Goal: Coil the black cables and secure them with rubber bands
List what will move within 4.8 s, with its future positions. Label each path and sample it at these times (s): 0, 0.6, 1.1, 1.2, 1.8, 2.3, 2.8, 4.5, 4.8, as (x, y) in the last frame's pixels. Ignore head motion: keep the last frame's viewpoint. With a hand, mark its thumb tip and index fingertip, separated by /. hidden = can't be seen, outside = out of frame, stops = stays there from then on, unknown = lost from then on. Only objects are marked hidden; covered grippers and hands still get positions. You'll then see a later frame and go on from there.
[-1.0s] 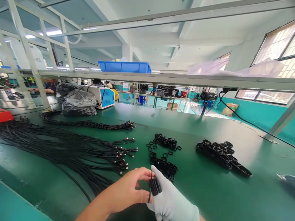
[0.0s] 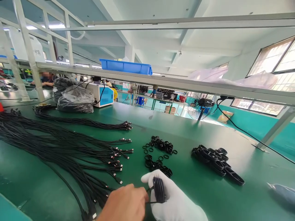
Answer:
black cable: (159, 190) (157, 187) (146, 190) (141, 185) (143, 189) (142, 192) (143, 187) (209, 166) (209, 166)
black rubber band: (152, 196) (152, 187) (147, 190) (142, 188) hidden hidden (143, 185) hidden hidden
left hand: (142, 207)/outside (151, 184)/(147, 180) (147, 179)/(153, 171) (148, 178)/(148, 170) (137, 181)/(143, 176) (132, 179)/(144, 178) (138, 175)/(144, 167) (138, 176)/(137, 177) (140, 191)/(143, 189)
right hand: (151, 214)/(148, 185) (154, 208)/(149, 183) (157, 181)/(138, 184) (146, 182)/(138, 174) (139, 202)/(136, 182) (137, 212)/(132, 183) (146, 176)/(138, 185) (221, 172)/(224, 173) (176, 159)/(179, 155)

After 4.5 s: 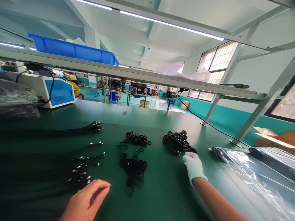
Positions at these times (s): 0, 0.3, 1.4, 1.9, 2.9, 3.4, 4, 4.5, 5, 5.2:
black cable: hidden hidden (0, 190) (102, 211) (144, 176) (120, 191) (137, 187) (131, 202) (128, 193) outside
left hand: (109, 187)/(109, 189) (112, 205)/(116, 201) outside (87, 204)/(103, 196) unknown
right hand: (184, 152)/(186, 152) (148, 156)/(151, 149) (121, 183)/(124, 176) outside (158, 142)/(150, 139) (124, 217)/outside (140, 161)/(139, 168) (130, 210)/(109, 201) (124, 193)/(113, 188) outside

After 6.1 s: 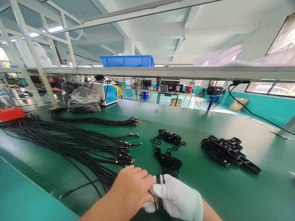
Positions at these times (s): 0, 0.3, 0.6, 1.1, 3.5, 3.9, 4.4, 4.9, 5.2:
black cable: (159, 189) (156, 196) (162, 175) (158, 187) (157, 196) (156, 194) (154, 192) stops
left hand: (148, 191)/(146, 192) (150, 187)/(147, 188) (138, 174)/(142, 181) (150, 194)/(146, 188) (146, 186)/(158, 190) (151, 182)/(160, 190) (153, 182)/(151, 178) (146, 181)/(151, 180) (147, 183)/(155, 183)
right hand: (153, 189)/(142, 188) (155, 211)/(137, 205) (165, 164)/(154, 156) (152, 180)/(146, 181) (170, 181)/(154, 176) (149, 192)/(144, 180) (144, 205)/(141, 201) (143, 213)/(141, 206) (147, 214)/(148, 206)

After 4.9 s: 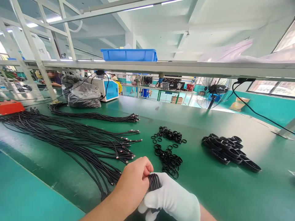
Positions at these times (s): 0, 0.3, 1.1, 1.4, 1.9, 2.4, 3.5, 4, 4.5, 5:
black cable: (154, 187) (155, 187) (155, 189) (163, 171) (167, 162) (162, 164) (160, 169) (166, 174) (165, 174) (153, 173)
black rubber band: hidden hidden (159, 151) (149, 159) (158, 167) (150, 172) (154, 169) (156, 175) (162, 172) hidden
left hand: (147, 177)/(152, 176) (148, 179)/(156, 180) (158, 154)/(156, 155) (153, 154)/(147, 157) (161, 164)/(157, 170) (144, 171)/(146, 176) (149, 174)/(149, 185) (152, 176)/(155, 175) (151, 167)/(154, 159) (157, 162)/(154, 160)
right hand: (144, 209)/(142, 201) (148, 209)/(149, 201) (150, 209)/(143, 195) (153, 171)/(154, 164) (163, 166)/(164, 162) (155, 170)/(156, 158) (159, 188)/(154, 170) (168, 192)/(159, 170) (167, 187)/(149, 162) (148, 187)/(145, 163)

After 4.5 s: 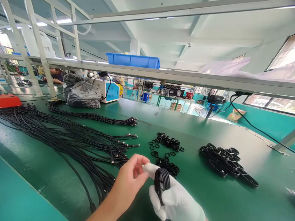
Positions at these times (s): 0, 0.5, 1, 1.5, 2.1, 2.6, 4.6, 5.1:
black cable: (162, 184) (150, 181) (151, 183) (150, 182) (148, 185) (153, 183) hidden hidden
black rubber band: (159, 182) hidden hidden hidden hidden (152, 180) hidden hidden
left hand: (148, 175)/(152, 166) (155, 170)/(152, 167) (154, 166)/(148, 170) (148, 177)/(145, 183) (140, 173)/(149, 174) (148, 172)/(153, 163) (137, 171)/(140, 173) (111, 141)/(111, 138)
right hand: (164, 198)/(146, 169) (144, 197)/(142, 170) (144, 189)/(143, 176) (145, 192)/(145, 180) (145, 203)/(140, 177) (159, 174)/(144, 180) (156, 169)/(159, 156) unknown

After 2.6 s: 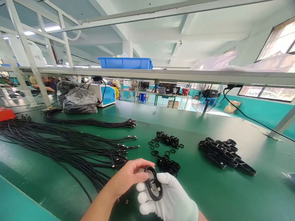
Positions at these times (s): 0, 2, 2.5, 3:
black cable: hidden hidden (102, 153) (140, 171)
left hand: (148, 173)/(153, 163) (138, 173)/(141, 175) (111, 146)/(111, 142) (132, 163)/(142, 162)
right hand: (159, 174)/(145, 181) (156, 169)/(159, 156) unknown

